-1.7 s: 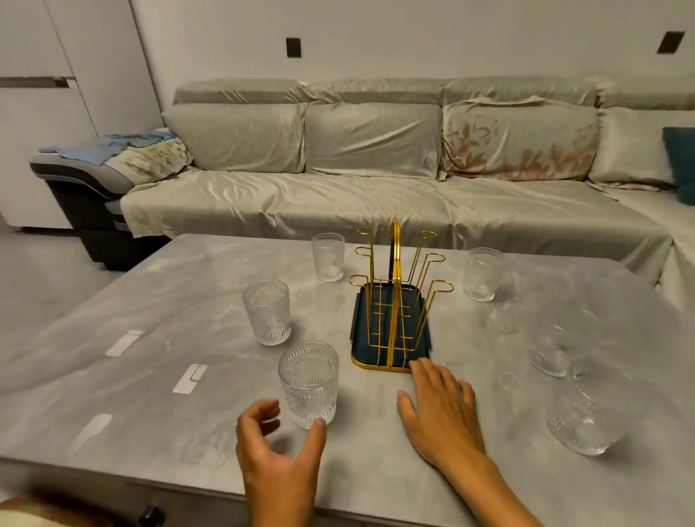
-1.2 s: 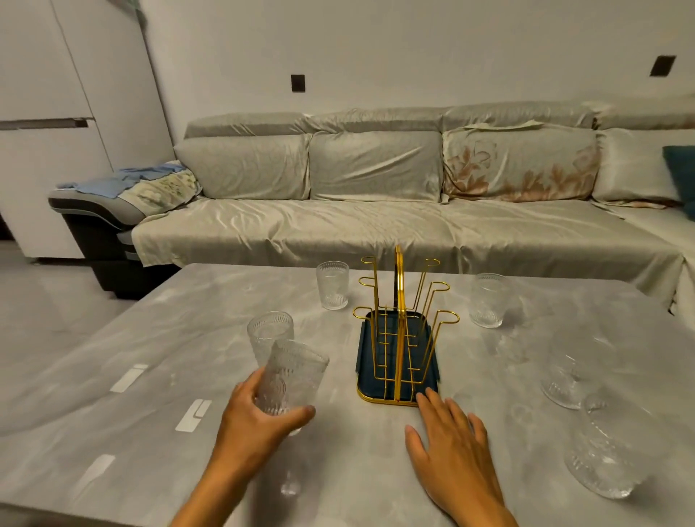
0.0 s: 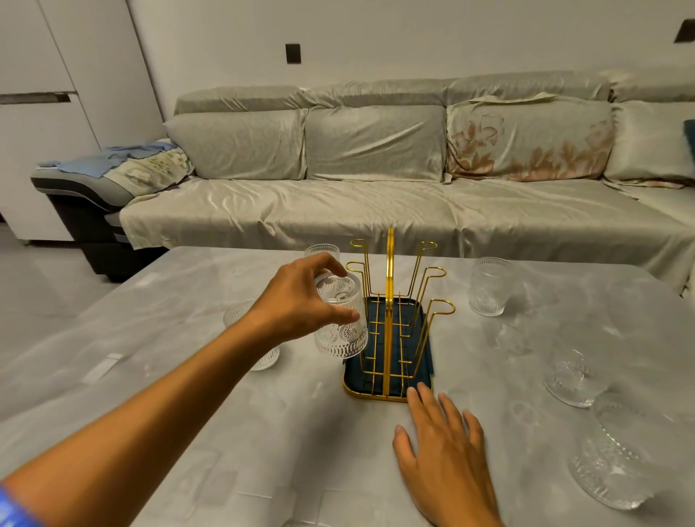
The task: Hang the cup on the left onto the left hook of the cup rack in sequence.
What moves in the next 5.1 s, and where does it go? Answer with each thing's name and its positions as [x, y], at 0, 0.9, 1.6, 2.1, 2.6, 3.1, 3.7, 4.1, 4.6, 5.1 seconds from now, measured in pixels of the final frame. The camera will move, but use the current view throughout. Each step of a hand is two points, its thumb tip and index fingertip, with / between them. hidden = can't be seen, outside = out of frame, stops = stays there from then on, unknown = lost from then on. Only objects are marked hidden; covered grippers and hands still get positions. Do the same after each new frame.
ribbed clear glass cup: [252, 338] [255, 332] [236, 273] [330, 221] [350, 275] [348, 284] stops
ribbed clear glass cup: [323, 256] [323, 256] [323, 256] [323, 256] hidden hidden [319, 260] [306, 249] [329, 198] [352, 234]
left hand: [362, 318]/[347, 275] [270, 355]/[237, 322] [250, 288]/[217, 261] [346, 217]/[325, 181] [364, 275]/[356, 239] [353, 249]/[339, 241] [319, 290]/[312, 275] [315, 265]/[294, 255] [342, 195]/[320, 165] [364, 233]/[350, 202]
right hand: [394, 419]/[412, 375] [397, 418]/[415, 376] [389, 418]/[409, 375] [388, 417]/[408, 374] [385, 418]/[406, 373] [386, 418]/[408, 374] [400, 394]/[408, 432] [399, 397]/[413, 435] [384, 420]/[404, 375] [385, 422]/[404, 377]

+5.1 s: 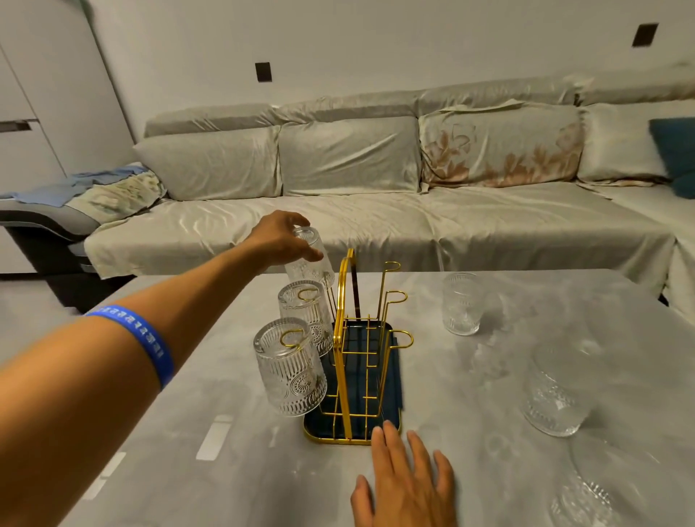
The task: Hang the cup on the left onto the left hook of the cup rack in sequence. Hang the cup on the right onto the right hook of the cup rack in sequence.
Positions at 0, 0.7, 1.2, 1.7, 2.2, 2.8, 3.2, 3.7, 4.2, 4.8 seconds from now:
ribbed clear glass cup: [308, 259] [317, 282] stops
ribbed clear glass cup: [603, 486] [603, 486] [603, 486] [603, 486] [592, 475] [488, 275] [422, 326] [407, 368] stops
left hand: [321, 257]/[307, 224] [328, 284]/[317, 255] [244, 377]/[238, 360] [318, 468]/[304, 413] [315, 473]/[296, 417] [313, 485]/[295, 418] stops
right hand: [348, 471]/[371, 414] [348, 471]/[370, 414] [358, 472]/[378, 419] outside [542, 511]/[609, 465] [482, 269]/[540, 235] [391, 321]/[414, 276] [379, 354]/[392, 319] [412, 374]/[434, 337] [520, 408]/[574, 387]

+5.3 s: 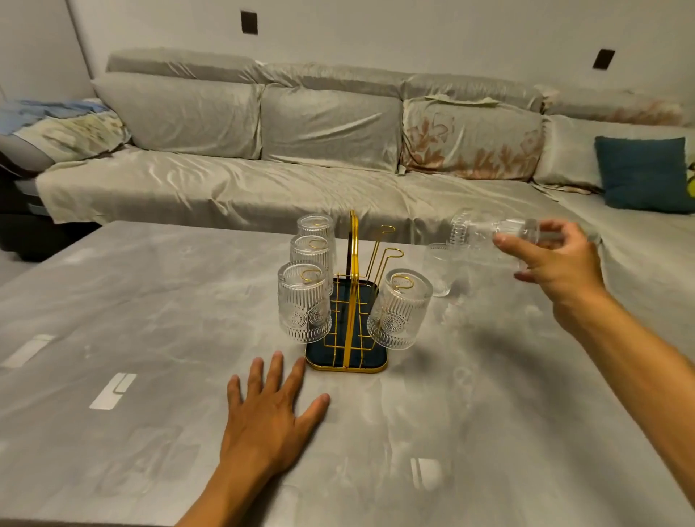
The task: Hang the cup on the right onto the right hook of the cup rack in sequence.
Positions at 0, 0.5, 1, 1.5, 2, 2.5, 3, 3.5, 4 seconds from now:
ribbed clear glass cup: [492, 237] [413, 230] [395, 264] stops
ribbed clear glass cup: [440, 269] [440, 269] [440, 269] [440, 269] [440, 269] [443, 264] [475, 171] [399, 190] [382, 231]
right hand: [489, 231]/[522, 220] [395, 209]/[416, 199] [382, 259]/[393, 235] [385, 254]/[394, 247] [437, 288]/[464, 277] [422, 278]/[453, 275] [459, 179]/[499, 166] [385, 192]/[416, 165] [378, 241]/[388, 223]

